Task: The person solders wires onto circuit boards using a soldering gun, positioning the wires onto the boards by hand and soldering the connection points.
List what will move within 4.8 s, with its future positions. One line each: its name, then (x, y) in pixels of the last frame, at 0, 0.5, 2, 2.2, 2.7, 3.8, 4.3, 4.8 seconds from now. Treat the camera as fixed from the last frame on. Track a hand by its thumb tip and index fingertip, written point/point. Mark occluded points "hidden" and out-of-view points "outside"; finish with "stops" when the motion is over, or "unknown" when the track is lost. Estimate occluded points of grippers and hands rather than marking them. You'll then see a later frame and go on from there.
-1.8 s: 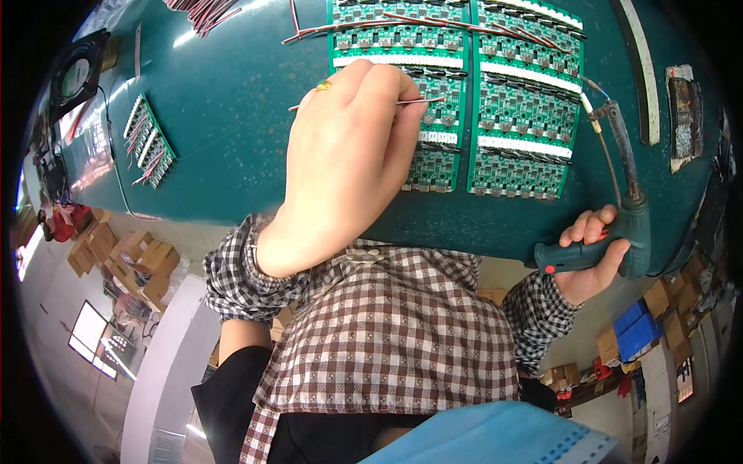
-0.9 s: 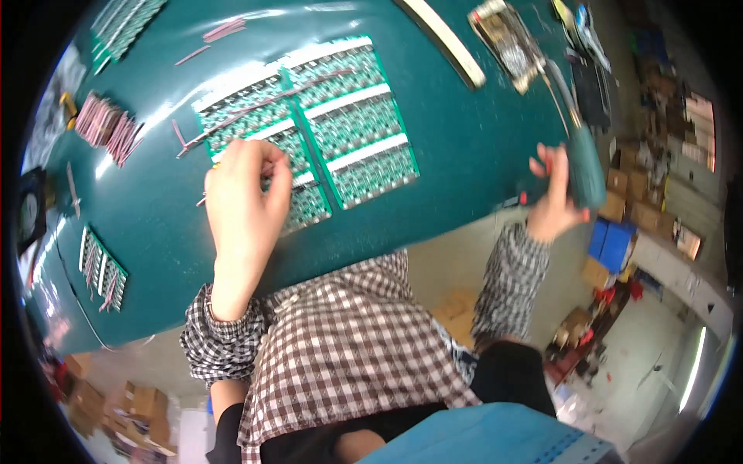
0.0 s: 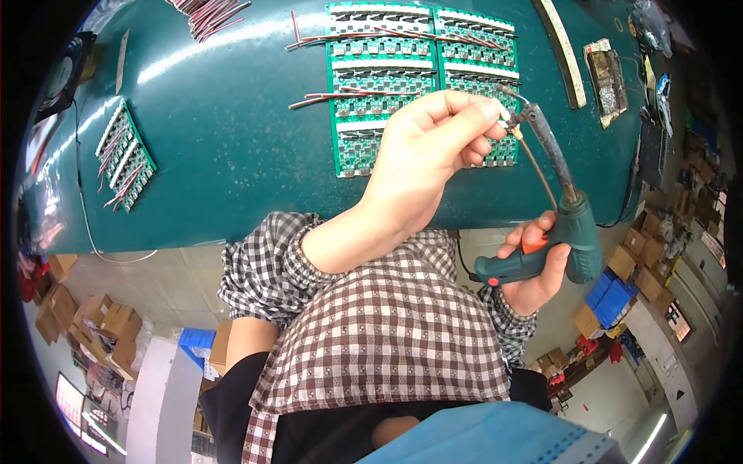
teal soldering gun: (574, 223) (618, 230) (547, 209) (544, 206) (542, 208) (541, 206) (544, 206) (547, 205)
left hand: (487, 106)/(496, 111) (418, 111)/(419, 89) (396, 97)/(396, 94) (399, 98)/(396, 96) stops
right hand: (569, 249)/(543, 216) (613, 244)/(596, 215) (524, 237)/(525, 202) (528, 230)/(522, 204) (523, 231)/(520, 202) (521, 231)/(519, 201) (523, 230)/(522, 201) (528, 230)/(523, 201)

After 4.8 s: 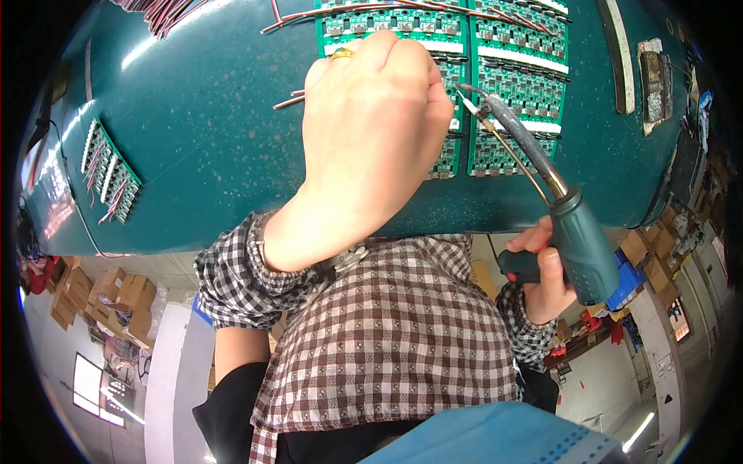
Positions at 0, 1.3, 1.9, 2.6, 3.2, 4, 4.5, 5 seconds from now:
teal soldering gun: (575, 225) (620, 193) (626, 192) (632, 191) stops
green circuit board panel: (395, 65) (382, 72) (423, 145) (470, 170) (474, 162) (468, 146) (461, 139) (376, 114)
short red and white wire: hidden (411, 99) (459, 177) (525, 228) (533, 223) (529, 227) (531, 229) (412, 152)
left hand: (422, 83)/(418, 82) (387, 4)/outside (295, 21)/outside (309, 49)/(303, 11) (331, 48)/(322, 14) (351, 53)/(327, 21) (369, 56)/(331, 24) (374, 32)/outside
right hand: (549, 252)/(549, 212) (623, 210)/(600, 179) (626, 206)/(609, 178) (627, 196)/(610, 172) (627, 196)/(611, 174) (630, 198)/(614, 174) stops

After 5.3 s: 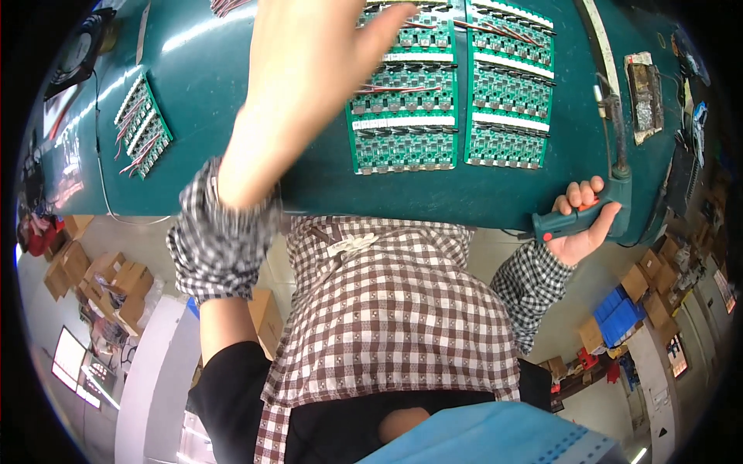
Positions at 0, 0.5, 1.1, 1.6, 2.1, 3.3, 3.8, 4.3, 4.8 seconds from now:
teal soldering gun: (618, 193) (602, 203) (687, 233) (610, 203) (583, 207) (572, 204) (572, 203) (577, 207) (590, 206)
left hand: (403, 19)/outside (399, 93)/(398, 88) (410, 97)/(409, 94) (408, 101)/(406, 96) (412, 104)/(413, 97) unknown
right hand: (618, 208)/(596, 181) (594, 229)/(576, 191) (681, 254)/(678, 235) (595, 233)/(580, 206) (557, 237)/(551, 218) (543, 233)/(542, 208) (543, 233)/(544, 202) (546, 237)/(546, 208) (571, 230)/(561, 211)

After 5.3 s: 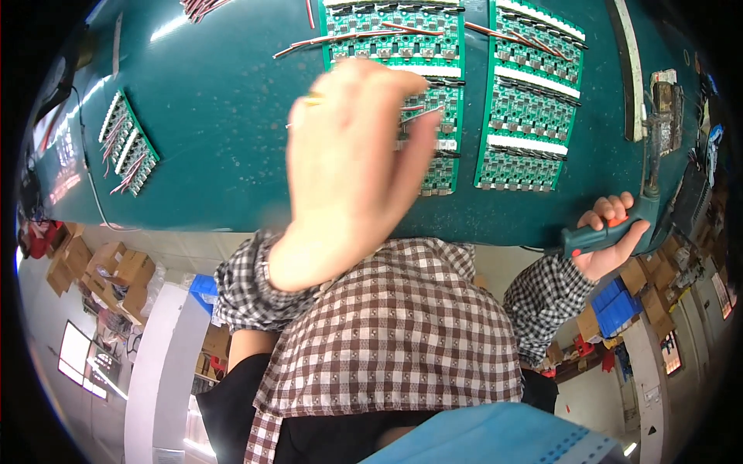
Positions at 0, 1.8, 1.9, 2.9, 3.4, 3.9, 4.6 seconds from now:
teal soldering gun: (646, 212) hidden (646, 202) (639, 186) (635, 170) (623, 164) (651, 177)
green circuit board panel: (395, 81) (436, 157) (436, 156) (412, 80) (406, 72) (421, 69) (421, 69)
short red and white wire: (423, 114) (495, 210) (493, 208) hidden hidden hidden hidden
left hand: (410, 103)/(412, 87) (288, 83)/(276, 59) (288, 82)/(276, 58) (431, 104)/(411, 11) (394, 90)/(414, 15) outside outside

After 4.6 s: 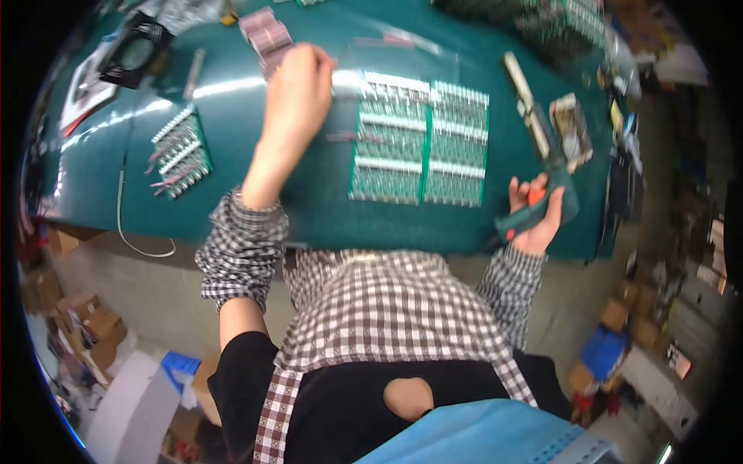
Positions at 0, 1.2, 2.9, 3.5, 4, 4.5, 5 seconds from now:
teal soldering gun: (558, 180) (524, 187) (591, 238) (550, 229) (538, 224) (553, 225) (554, 223)
short red and white wire: (334, 61) (452, 197) (417, 158) (450, 158) (442, 157) (419, 160) (428, 151)
left hand: (332, 67)/(327, 66) (453, 199)/(449, 193) (417, 162)/(416, 156) (465, 151)/(468, 155) (456, 147)/(462, 149) (433, 157)/(441, 151) (423, 150)/(422, 145)
right hand: (560, 191)/(541, 179) (473, 191)/(502, 172) (581, 242)/(575, 230) (553, 246)/(525, 228) (536, 243)/(514, 225) (551, 242)/(528, 224) (552, 238)/(534, 222)

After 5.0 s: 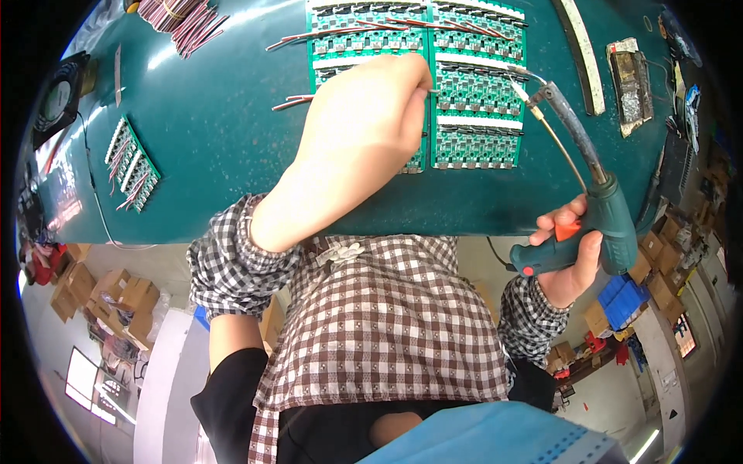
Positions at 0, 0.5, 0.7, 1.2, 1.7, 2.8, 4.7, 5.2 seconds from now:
teal soldering gun: (606, 212) (602, 203) (600, 201) (592, 205) (586, 208) (577, 202) (568, 205) hidden
right hand: (600, 237)/(580, 199) (596, 229)/(576, 187) (593, 227)/(572, 187) (587, 232)/(566, 195) (573, 233)/(558, 199) (556, 223)/(547, 197) (537, 230)/(542, 200) unknown

